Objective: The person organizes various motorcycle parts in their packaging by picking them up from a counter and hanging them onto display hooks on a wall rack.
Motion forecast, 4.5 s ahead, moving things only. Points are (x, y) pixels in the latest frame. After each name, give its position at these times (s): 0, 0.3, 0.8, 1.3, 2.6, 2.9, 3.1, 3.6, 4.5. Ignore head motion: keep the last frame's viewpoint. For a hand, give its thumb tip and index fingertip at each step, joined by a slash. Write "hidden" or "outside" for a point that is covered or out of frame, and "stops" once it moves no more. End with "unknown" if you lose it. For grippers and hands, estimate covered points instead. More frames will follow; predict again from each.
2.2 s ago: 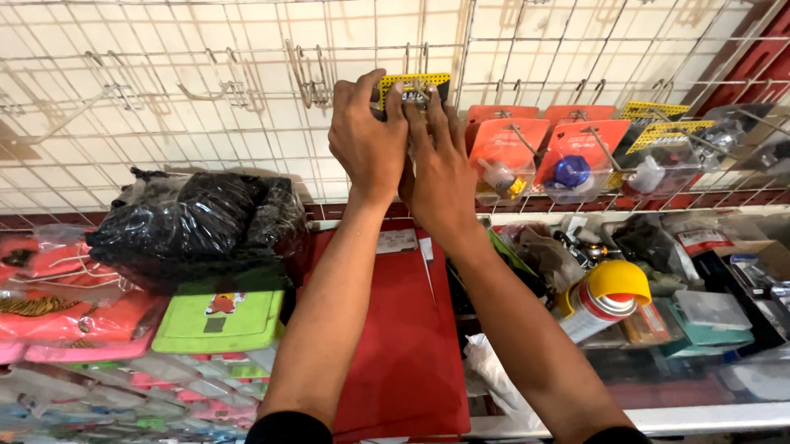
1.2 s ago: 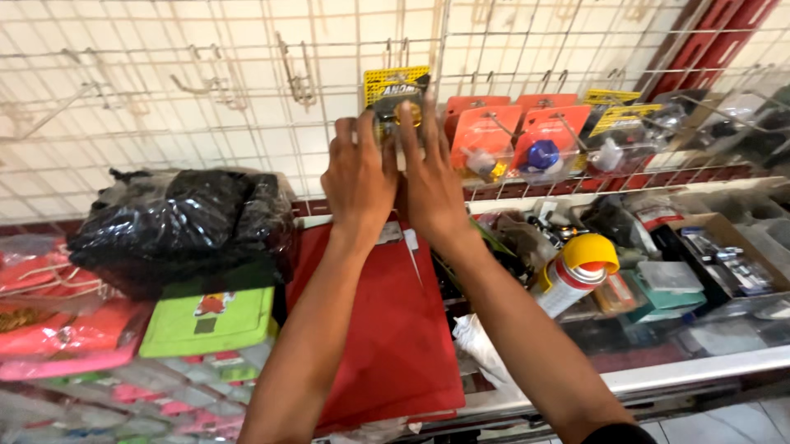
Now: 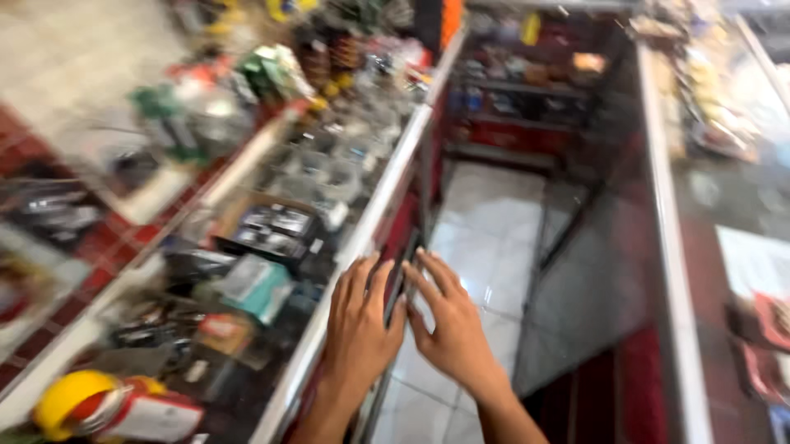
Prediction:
red HVS roller pack: (775, 321) (775, 321) (775, 321) (775, 321) (637, 245) (579, 256) (536, 262) (415, 314) outside
left hand: (402, 300)/(390, 260) (523, 247)/(519, 216) (626, 237)/(634, 212) (728, 228)/(735, 216) (661, 214)/(654, 206) (605, 227)/(596, 218) (556, 241)/(547, 233) (398, 327)/(390, 308) outside
right hand: (410, 308)/(404, 265) (544, 253)/(555, 222) (634, 243)/(657, 222) (732, 236)/(771, 234) (674, 216)/(695, 207) (622, 227)/(617, 227) (575, 233)/(564, 239) (425, 298)/(415, 300) outside

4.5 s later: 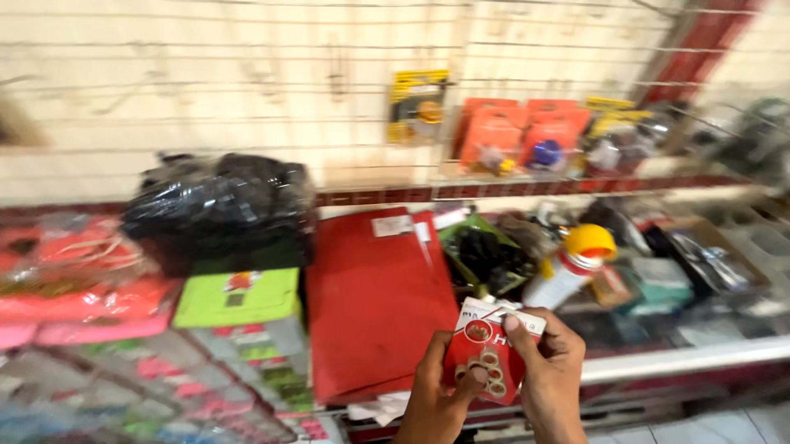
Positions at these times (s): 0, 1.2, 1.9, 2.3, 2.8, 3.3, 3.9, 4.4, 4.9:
red HVS roller pack: (491, 352) (363, 91) (339, 84) (341, 108) (344, 100) (338, 93) (345, 92) (345, 92) hidden
left hand: (488, 369)/(474, 344) (344, 57)/(346, 49) (336, 51)/(346, 52) (338, 72)/(339, 72) (340, 72)/(328, 68) (337, 68)/(312, 71) (347, 108)/(318, 90) (423, 238)/(421, 197) (612, 433)/(651, 395)
right hand: (511, 320)/(508, 319) (368, 33)/(363, 37) (358, 42)/(349, 38) (352, 73)/(357, 61) (359, 77)/(373, 63) (350, 130)/(349, 74) (360, 138)/(361, 86) (430, 246)/(436, 192) outside/(701, 427)

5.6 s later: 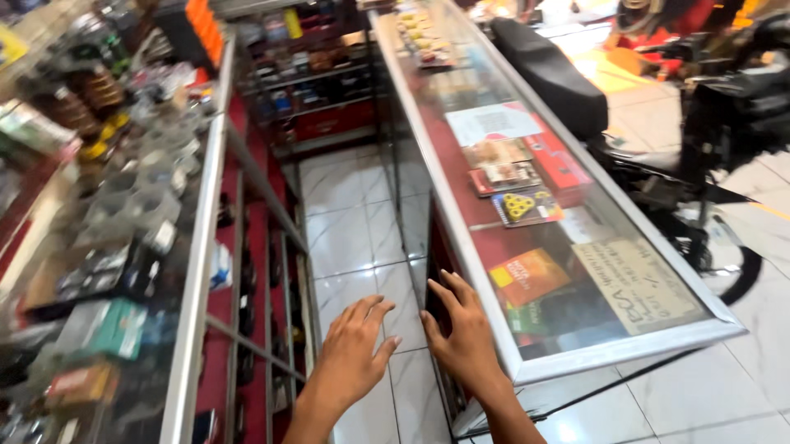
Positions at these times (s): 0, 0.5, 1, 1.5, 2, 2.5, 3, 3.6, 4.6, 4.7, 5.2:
beige blister pack of orange rollers: (497, 153) (497, 153) (497, 153) (497, 153) (497, 153) (526, 161) (511, 152) (492, 154) (315, 383) (297, 440) outside
left hand: (397, 340)/(389, 303) (435, 237)/(435, 215) (419, 168)/(422, 158) (478, 117)/(482, 106) (513, 119)/(501, 116) (512, 140)/(498, 130) (484, 129)/(492, 118) (472, 139)/(488, 130) (292, 327)/(342, 331) (281, 373)/(331, 398) outside
right hand: (425, 316)/(433, 281) (448, 241)/(461, 217) (447, 172)/(464, 157) (471, 131)/(498, 116) (472, 130)/(506, 119) (476, 136)/(497, 131) (503, 126)/(528, 122) (491, 108)/(506, 97) (265, 369)/(280, 386) (231, 433)/outside outside

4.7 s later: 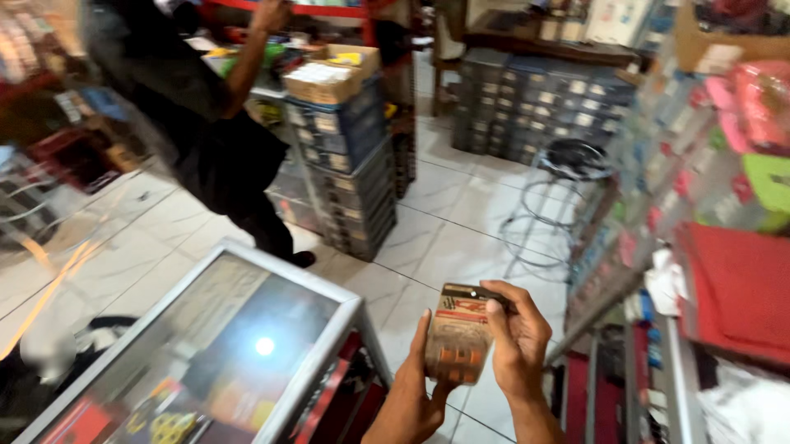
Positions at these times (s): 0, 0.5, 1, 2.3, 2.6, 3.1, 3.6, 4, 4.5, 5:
beige blister pack of orange rollers: (462, 334) (562, 260) (616, 198) outside outside outside outside outside outside outside
left hand: (459, 381)/(426, 313) (546, 294)/(545, 227) (575, 221)/(604, 170) outside outside outside outside outside outside outside
right hand: (491, 304)/(484, 286) (593, 235)/(595, 222) (654, 180)/(661, 171) outside outside outside outside outside outside outside

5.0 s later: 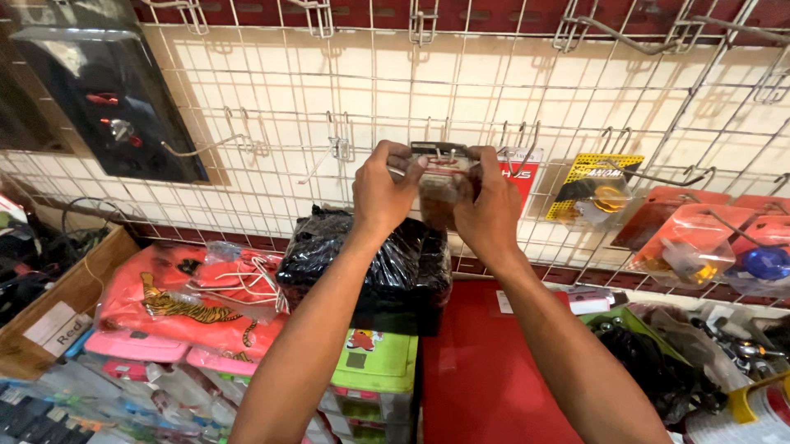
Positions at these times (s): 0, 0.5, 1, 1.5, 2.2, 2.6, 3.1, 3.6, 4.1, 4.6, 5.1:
beige blister pack of orange rollers: (441, 185) (431, 182) (427, 181) (424, 177) (428, 178) (432, 173) (433, 178) (436, 178) (441, 178) (456, 172) (435, 195)
left hand: (423, 161)/(410, 158) (426, 145)/(412, 142) (419, 142)/(408, 142) (409, 155)/(426, 118) (415, 152)/(434, 122) (430, 151)/(430, 133) (431, 160)/(430, 139) (419, 173)/(432, 137) (443, 164)/(439, 145) (439, 159)/(453, 141) (442, 193)/(443, 153)
right hand: (465, 182)/(469, 153) (448, 169)/(460, 161) (424, 164)/(429, 150) (431, 170)/(429, 159) (446, 207)/(433, 181) (428, 218)/(421, 203) (475, 203)/(481, 165) (475, 217)/(480, 184) (461, 221)/(452, 198) (460, 212)/(455, 184) (454, 224)/(447, 194)

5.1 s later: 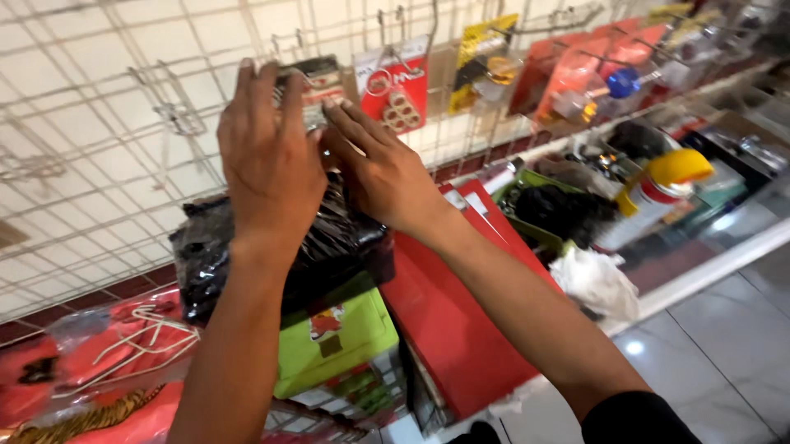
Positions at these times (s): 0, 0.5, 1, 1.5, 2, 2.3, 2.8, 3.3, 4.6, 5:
left hand: (317, 132)/(296, 80) (415, 276)/(407, 235) (576, 387)/(585, 335) outside outside outside outside outside outside outside
right hand: (345, 162)/(323, 130) (428, 287)/(420, 238) (582, 387)/(592, 343) outside outside outside outside outside outside outside

